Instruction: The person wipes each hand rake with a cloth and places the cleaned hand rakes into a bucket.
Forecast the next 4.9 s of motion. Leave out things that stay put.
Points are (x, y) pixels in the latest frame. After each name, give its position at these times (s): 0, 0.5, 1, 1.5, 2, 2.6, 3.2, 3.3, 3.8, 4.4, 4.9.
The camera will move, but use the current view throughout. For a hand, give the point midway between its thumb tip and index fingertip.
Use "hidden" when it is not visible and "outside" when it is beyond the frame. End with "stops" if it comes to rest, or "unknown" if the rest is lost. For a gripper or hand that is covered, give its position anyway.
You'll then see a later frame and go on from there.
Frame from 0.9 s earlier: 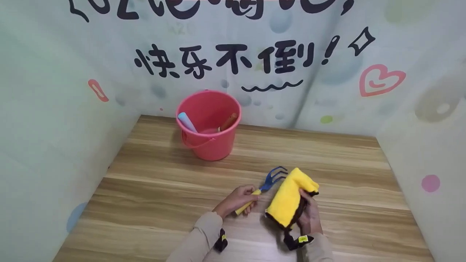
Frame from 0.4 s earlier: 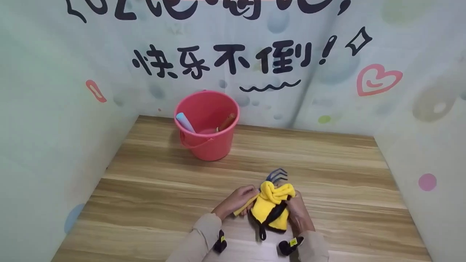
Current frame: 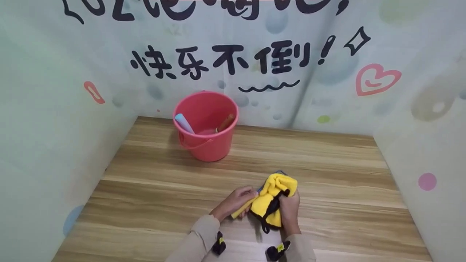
blue hand rake with yellow handle: (256, 196) (254, 196) (248, 187) (253, 195) (253, 196) (253, 195) (249, 187) (249, 186) (254, 197) (251, 197) (245, 171)
left hand: (253, 192) (250, 191) (246, 183) (252, 190) (251, 192) (251, 191) (247, 183) (248, 183) (253, 192) (248, 192) (240, 169)

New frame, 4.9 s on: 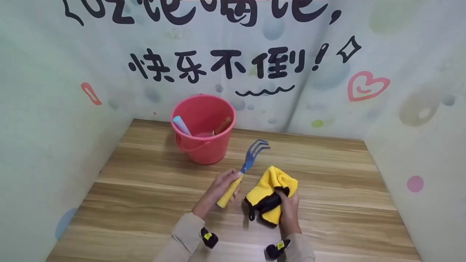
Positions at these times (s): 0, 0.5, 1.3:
blue hand rake with yellow handle: (242, 173) (204, 130) (215, 132)
left hand: (237, 171) (206, 133) (200, 125)

